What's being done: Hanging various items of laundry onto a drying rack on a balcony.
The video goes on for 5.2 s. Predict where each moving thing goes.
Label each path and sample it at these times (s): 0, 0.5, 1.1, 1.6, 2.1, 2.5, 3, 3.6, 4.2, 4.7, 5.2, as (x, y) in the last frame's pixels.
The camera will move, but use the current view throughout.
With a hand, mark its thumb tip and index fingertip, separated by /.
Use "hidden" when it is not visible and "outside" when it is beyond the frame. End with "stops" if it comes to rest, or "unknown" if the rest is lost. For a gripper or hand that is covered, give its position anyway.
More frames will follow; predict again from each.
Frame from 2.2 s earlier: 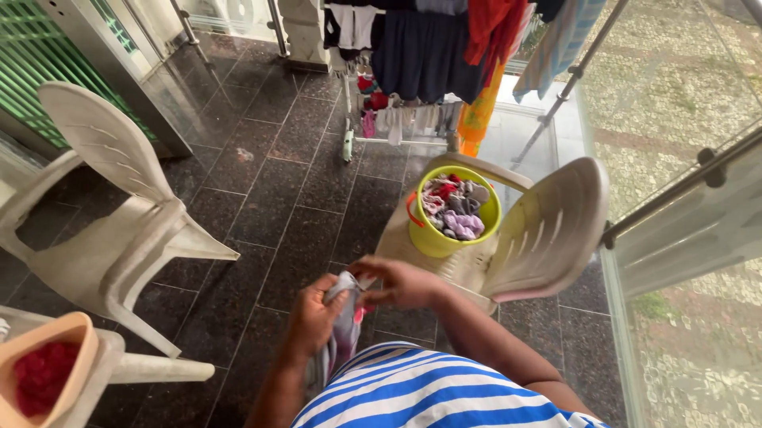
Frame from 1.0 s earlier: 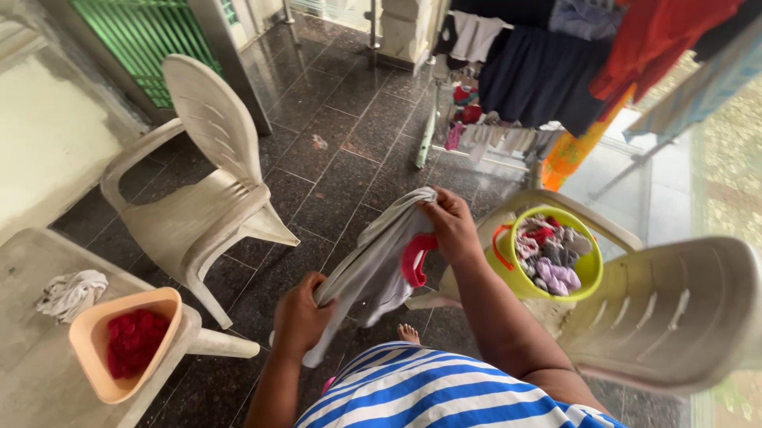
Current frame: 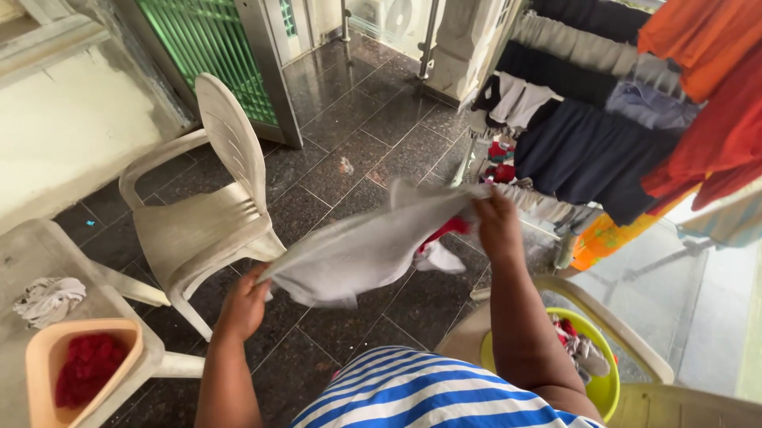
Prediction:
grey shirt with red collar: (367, 250) (370, 257) (364, 251) (330, 231) (298, 199) (293, 164) (286, 146) (301, 110) (289, 153) (263, 203) (227, 316)
left hand: (267, 283)/(274, 266) (291, 278)/(297, 272) (301, 229)/(305, 216) (332, 213)/(338, 200) (293, 195)/(289, 182) (249, 189)/(253, 184) (248, 156)/(251, 161) (254, 165)/(249, 156) (248, 200)/(244, 196) (225, 275)/(222, 271) (177, 415)/(193, 393)
right hand: (474, 202)/(468, 197) (463, 200)/(458, 195) (425, 205)/(421, 195) (335, 219)/(329, 196) (307, 181)/(301, 173) (327, 128)/(317, 125) (325, 92)/(317, 90) (326, 59)/(317, 57) (296, 84)/(286, 84) (255, 126)/(244, 129) (214, 214)/(202, 217)

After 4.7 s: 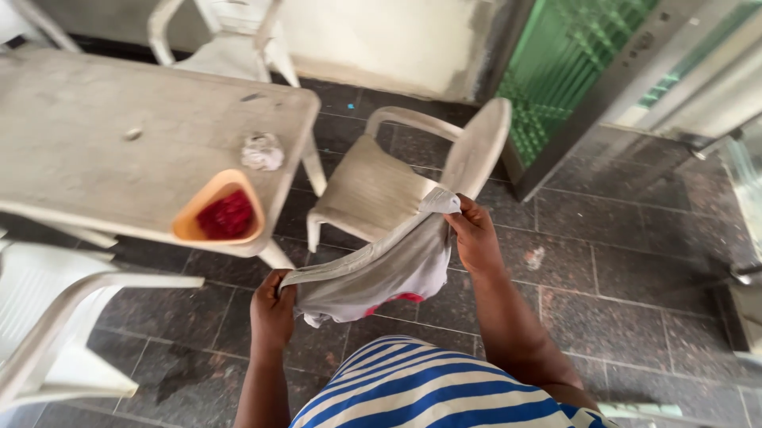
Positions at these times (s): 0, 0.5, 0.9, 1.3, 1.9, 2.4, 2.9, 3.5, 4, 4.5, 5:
grey shirt with red collar: (375, 271) (249, 318) (172, 368) outside outside outside outside outside outside outside outside
left hand: (291, 284)/(296, 276) (153, 338)/(181, 332) (42, 409)/(77, 381) outside outside outside outside outside outside outside outside
right hand: (448, 210)/(437, 202) (334, 239)/(325, 232) (249, 274)/(241, 263) (153, 313)/(136, 303) (66, 340)/(47, 346) outside outside outside outside outside outside

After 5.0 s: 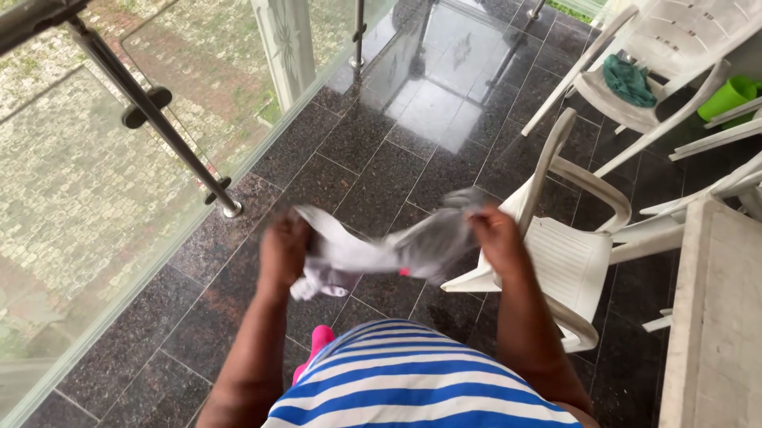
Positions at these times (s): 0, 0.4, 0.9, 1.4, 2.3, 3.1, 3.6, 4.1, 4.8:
grey shirt with red collar: (379, 252) (378, 220) (402, 172) (427, 128) (432, 68) (443, 26) (470, 14) outside (519, 1)
left hand: (294, 218)/(306, 222) (297, 202)/(314, 202) (337, 155)/(350, 155) (349, 109)/(357, 107) (443, 48)/(450, 51) (399, 46)/(404, 41) (406, 23)/(411, 22) outside outside
right hand: (471, 221)/(464, 218) (478, 188)/(474, 185) (474, 144)/(469, 144) (503, 110)/(501, 102) (443, 67)/(444, 56) outside outside outside (589, 4)/(588, 3)

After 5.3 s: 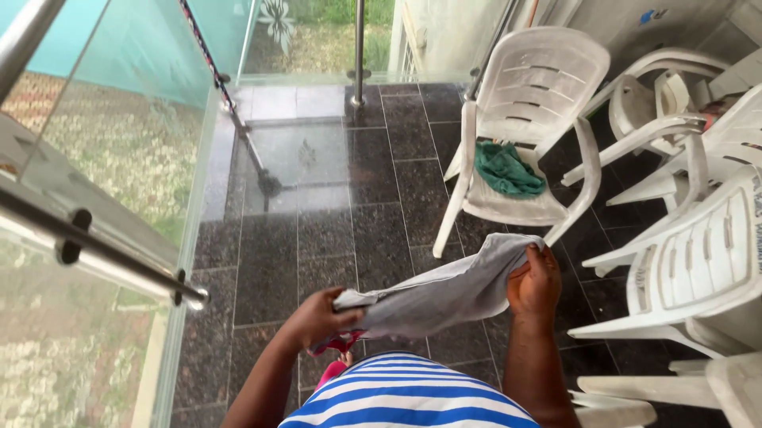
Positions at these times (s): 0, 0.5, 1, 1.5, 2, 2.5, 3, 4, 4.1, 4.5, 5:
grey shirt with red collar: (435, 295) (403, 220) (396, 173) (420, 136) (433, 112) (433, 103) (420, 72) (398, 39) (405, 31) (428, 19) outside
left hand: (358, 309)/(345, 287) (303, 230)/(303, 215) (311, 169)/(319, 185) (344, 143)/(346, 140) (406, 131)/(389, 124) (406, 129)/(410, 123) (371, 104)/(372, 102) (370, 36)/(372, 37) (385, 27)/(388, 26) outside (413, 23)/(418, 18)
right hand: (531, 244)/(529, 237) (496, 195)/(496, 182) (494, 138)/(492, 133) (495, 95)/(491, 92) (461, 89)/(457, 84) (468, 72)/(465, 63) (460, 49)/(461, 42) (426, 30)/(422, 31) (424, 19)/(420, 19) (431, 9)/(426, 7) outside

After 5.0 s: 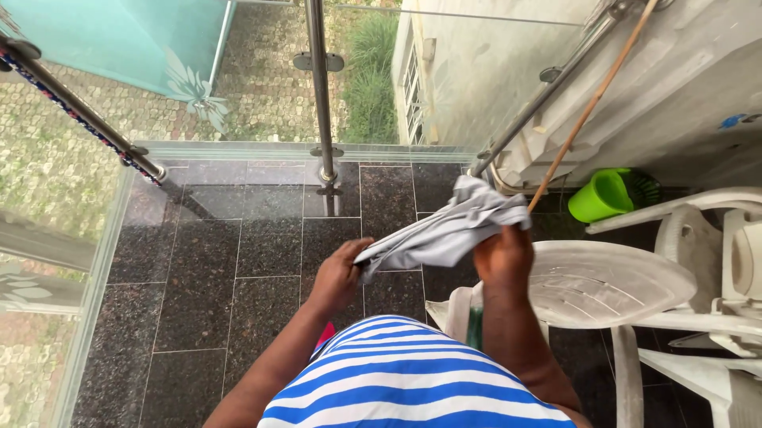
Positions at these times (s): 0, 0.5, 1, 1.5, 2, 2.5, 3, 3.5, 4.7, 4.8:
grey shirt with red collar: (443, 232) (406, 224) (366, 180) (318, 153) (250, 134) (254, 106) (282, 100) (305, 106) (246, 266) (244, 276)
left hand: (358, 266)/(371, 248) (317, 221)/(327, 213) (279, 162)/(294, 156) (244, 112)/(264, 112) (223, 102)/(244, 98) (220, 98)/(231, 89) (253, 95)/(257, 87) (297, 98)/(268, 93) (218, 255)/(212, 249) (220, 272)/(207, 269)
right hand: (500, 214)/(502, 196) (499, 192)/(497, 193) (461, 136)/(459, 128) (397, 131)/(394, 123) (285, 118)/(279, 89) (274, 106)/(267, 84) (298, 60)/(295, 58) (287, 44)/(285, 42) (227, 257)/(216, 261) (224, 268)/(214, 274)

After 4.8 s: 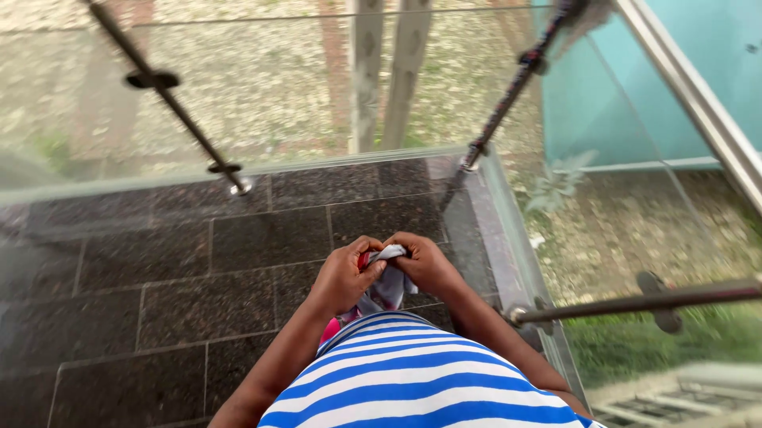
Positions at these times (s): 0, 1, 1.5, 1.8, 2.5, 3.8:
grey shirt with red collar: (383, 281) (255, 240) (221, 200) (211, 204) (157, 236) outside
left hand: (382, 263)/(385, 251) (209, 300)/(203, 295) (163, 262)/(165, 257) (156, 268)/(158, 264) (147, 332)/(135, 336) outside
right hand: (389, 259)/(383, 253) (277, 160)/(268, 159) (248, 121)/(246, 121) (228, 118)/(226, 118) (135, 140)/(129, 144) outside

